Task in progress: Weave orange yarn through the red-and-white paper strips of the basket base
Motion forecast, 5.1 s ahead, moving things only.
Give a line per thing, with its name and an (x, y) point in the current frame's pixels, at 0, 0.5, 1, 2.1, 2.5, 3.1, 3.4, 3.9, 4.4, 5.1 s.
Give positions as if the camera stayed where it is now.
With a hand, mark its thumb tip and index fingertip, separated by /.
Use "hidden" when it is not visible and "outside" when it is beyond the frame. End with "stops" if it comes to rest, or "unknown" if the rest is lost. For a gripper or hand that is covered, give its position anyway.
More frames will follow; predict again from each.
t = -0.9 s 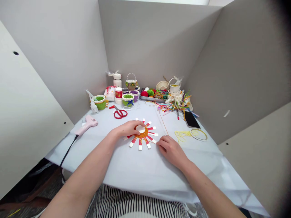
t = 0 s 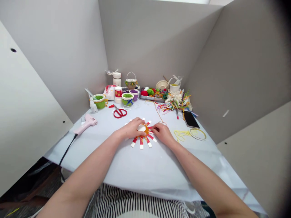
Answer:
orange yarn strand: (161, 118) (160, 118) (163, 126) (161, 118) (161, 118) (163, 125) (161, 119) (161, 118) (161, 118) (163, 124)
left hand: (146, 135)/(146, 126) (139, 131)/(146, 127) (137, 132)/(145, 129) (145, 133)/(147, 127) (141, 133)/(146, 127) (138, 133)/(145, 129) (138, 133)/(145, 129) (144, 132)/(147, 126) (141, 133)/(146, 126) (138, 134)/(145, 129)
right hand: (152, 129)/(152, 131) (156, 131)/(154, 133) (160, 144)/(156, 147) (154, 130)/(153, 131) (156, 131)/(154, 132) (162, 142)/(157, 143) (157, 132)/(155, 134) (155, 130)/(154, 131) (158, 132)/(154, 132) (163, 139)/(157, 140)

